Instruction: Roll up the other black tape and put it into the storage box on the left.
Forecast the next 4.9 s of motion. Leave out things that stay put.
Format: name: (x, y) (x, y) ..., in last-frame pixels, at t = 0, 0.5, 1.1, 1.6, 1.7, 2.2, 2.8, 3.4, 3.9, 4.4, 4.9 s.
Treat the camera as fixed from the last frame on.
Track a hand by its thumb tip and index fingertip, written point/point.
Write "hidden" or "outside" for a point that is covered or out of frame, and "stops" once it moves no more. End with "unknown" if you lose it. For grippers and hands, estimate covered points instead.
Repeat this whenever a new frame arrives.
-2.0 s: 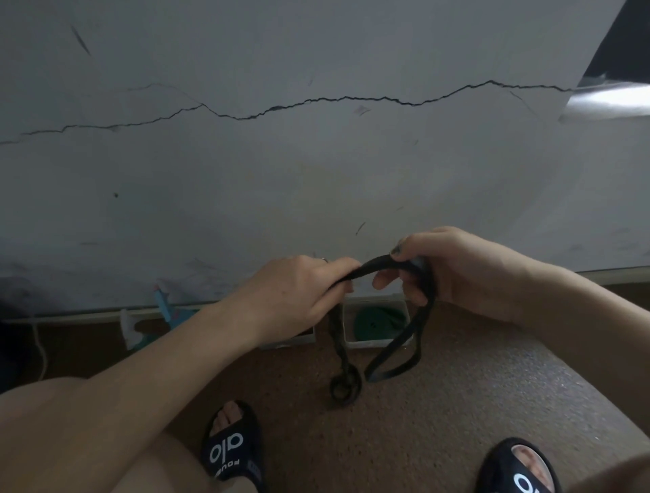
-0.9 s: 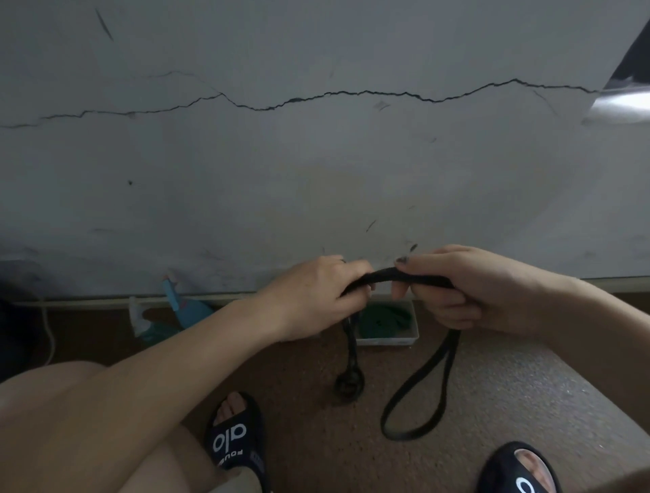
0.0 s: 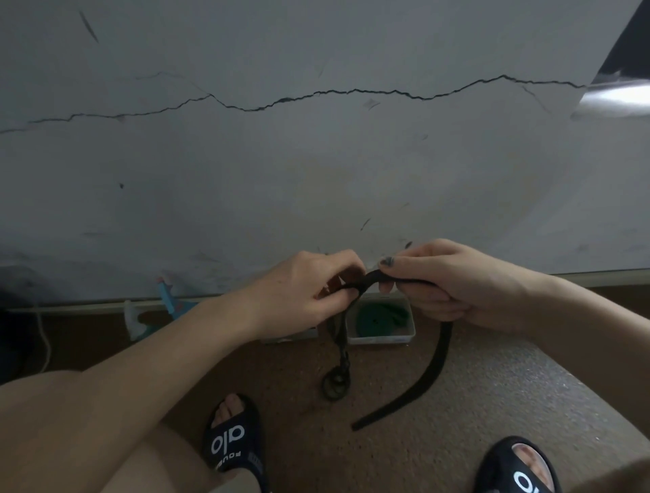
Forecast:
long black flat tape: (372, 278) (374, 269) (383, 249) (388, 234) (384, 240) (376, 258) (378, 258) (373, 273) (371, 277) (375, 288) (372, 259)
left hand: (356, 290)/(364, 279) (369, 290)/(354, 276) (347, 289)/(345, 274) (337, 262)/(326, 266) (357, 285)/(338, 285) (383, 270)/(357, 268) (364, 264)/(370, 259) (364, 281)/(363, 278) (355, 278)/(362, 282) (366, 290)/(361, 283) (354, 273)/(362, 270)
right hand: (379, 263)/(381, 296) (386, 251)/(386, 288) (397, 231)/(401, 261) (409, 219)/(409, 251) (404, 224)/(398, 257) (387, 243)/(379, 276) (391, 248)/(398, 281) (372, 277)/(385, 295) (382, 277)/(394, 301) (367, 271)/(383, 304) (387, 249)/(393, 276)

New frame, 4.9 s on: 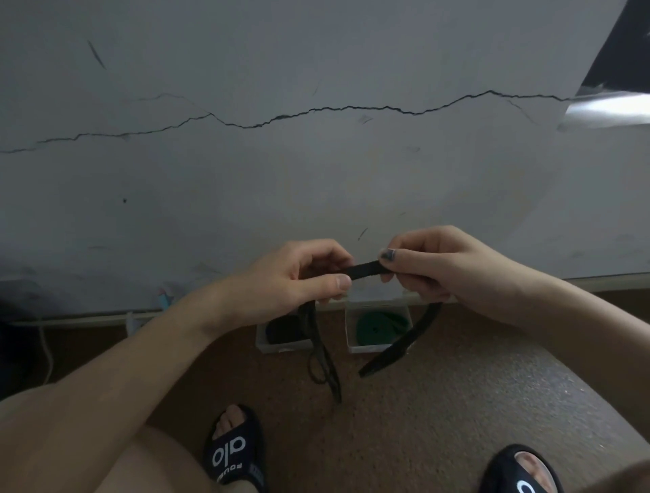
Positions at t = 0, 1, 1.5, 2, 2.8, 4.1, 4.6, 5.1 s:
long black flat tape: (366, 269) (356, 281) (361, 282) (362, 275) (366, 276) (368, 267) (361, 274) (390, 284)
left hand: (348, 283)/(356, 280) (357, 295)/(351, 289) (352, 287)/(354, 287) (350, 283)/(357, 286) (347, 292)/(351, 299) (347, 290)/(353, 297) (354, 292)/(353, 301) (345, 295)/(330, 310)
right hand: (380, 260)/(387, 285) (373, 281)/(368, 290) (368, 278)/(375, 296) (370, 270)/(375, 288) (367, 265)/(363, 292) (381, 247)/(406, 275) (370, 257)/(391, 291) (401, 263)/(388, 276)

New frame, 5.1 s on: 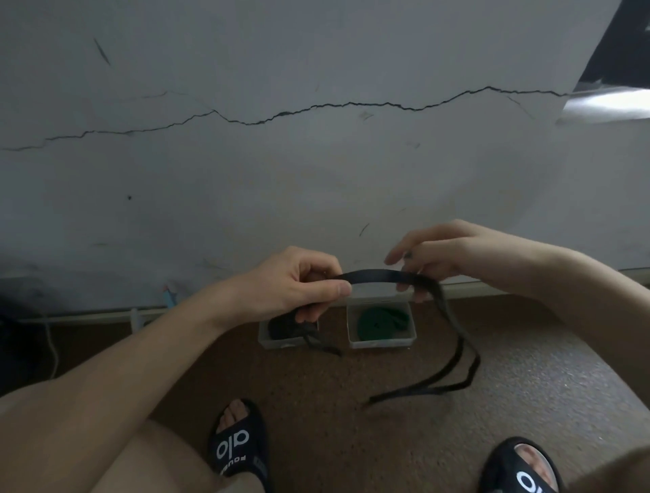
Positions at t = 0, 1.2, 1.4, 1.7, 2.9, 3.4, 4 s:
long black flat tape: (391, 276) (372, 281) (386, 267) (407, 284) (402, 259) (409, 253) (396, 259)
left hand: (347, 287)/(333, 301) (345, 287)/(345, 311) (341, 286)/(338, 310) (344, 292)/(338, 312) (292, 313)/(304, 307) (280, 274)/(279, 267) (269, 274)/(273, 268)
right hand: (402, 256)/(389, 269) (376, 263)/(395, 286) (398, 247)/(419, 268) (390, 264)/(382, 282) (406, 243)/(419, 264) (411, 240)/(423, 261) (403, 248)/(414, 270)

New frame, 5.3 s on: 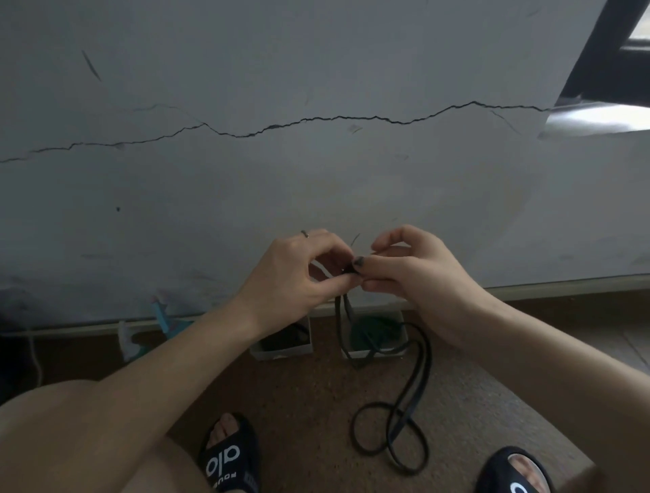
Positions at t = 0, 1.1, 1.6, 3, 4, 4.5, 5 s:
long black flat tape: (347, 305) (348, 305) (343, 304) (350, 299) (334, 305) (350, 297) (343, 298)
left hand: (357, 276)/(354, 260) (347, 261)/(348, 250) (345, 258)/(340, 251) (349, 251)/(345, 244) (344, 255)/(335, 250) (351, 254)/(349, 247) (350, 253)/(342, 248)
right hand: (353, 259)/(372, 249) (355, 250)/(365, 250) (343, 250)/(339, 268) (353, 247)/(350, 251) (334, 260)/(336, 255) (352, 250)/(352, 253) (351, 254)/(355, 253)

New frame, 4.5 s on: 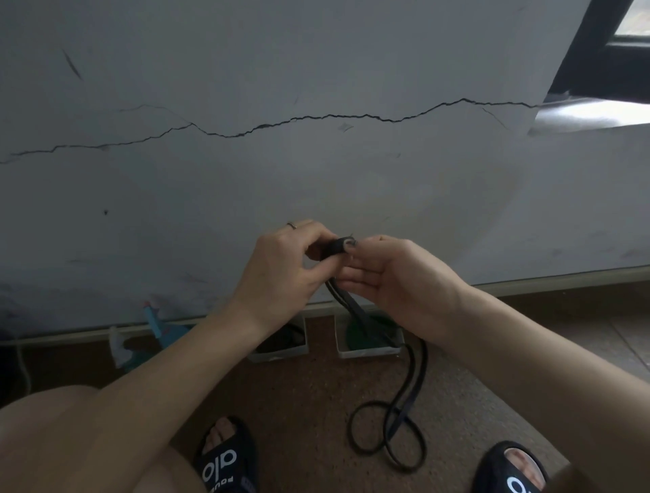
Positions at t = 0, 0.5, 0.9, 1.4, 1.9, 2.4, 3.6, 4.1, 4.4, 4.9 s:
long black flat tape: (343, 298) (336, 299) (325, 297) (334, 296) (327, 293) (348, 258) (344, 289) (344, 295) (346, 292) (351, 294)
left hand: (344, 254)/(341, 247) (343, 253)/(335, 248) (340, 256)/(336, 248) (340, 252)/(337, 242) (337, 244)/(340, 235) (336, 235)/(341, 227) (335, 277)/(339, 286) (331, 290)/(335, 292) (332, 285)/(332, 284) (340, 291)/(339, 283)
right hand: (344, 250)/(345, 253) (344, 254)/(348, 253) (332, 255)/(338, 253) (343, 248)/(326, 254) (346, 245)/(341, 229) (327, 276)/(317, 255) (348, 313)/(352, 273) (332, 276)/(322, 294) (337, 281)/(323, 288) (339, 285)/(318, 281)

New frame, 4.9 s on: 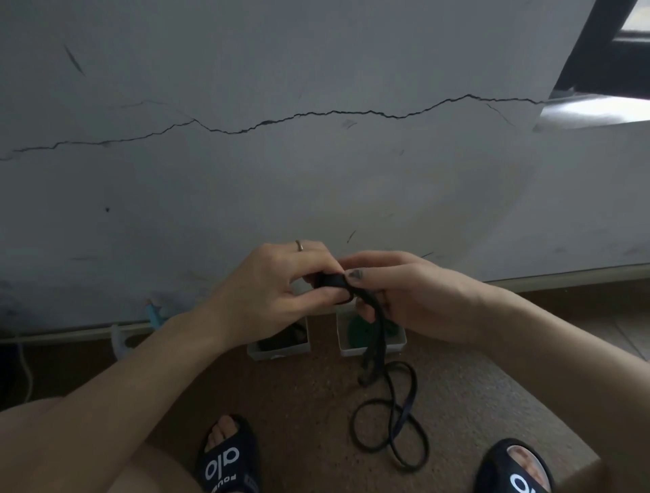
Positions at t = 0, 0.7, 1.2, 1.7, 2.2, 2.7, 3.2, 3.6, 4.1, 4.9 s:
long black flat tape: (357, 292) (365, 304) (359, 303) (355, 296) (355, 298) (353, 297) (355, 307) (363, 307) (358, 307) (332, 292)
left hand: (347, 289)/(345, 281) (346, 293)/(346, 285) (344, 293)/(346, 287) (344, 297)/(345, 291) (344, 292)/(343, 286) (340, 291)/(340, 285) (344, 298)/(342, 291) (345, 300)/(346, 289) (347, 294)/(347, 286) (333, 297)/(334, 286)
right hand: (345, 283)/(324, 279) (338, 285)/(344, 290) (336, 287)/(327, 301) (344, 285)/(325, 301) (348, 289)/(327, 297) (347, 285)/(335, 297) (330, 284)/(337, 297) (339, 291)/(328, 301) (335, 292)/(329, 308) (332, 283)/(340, 307)

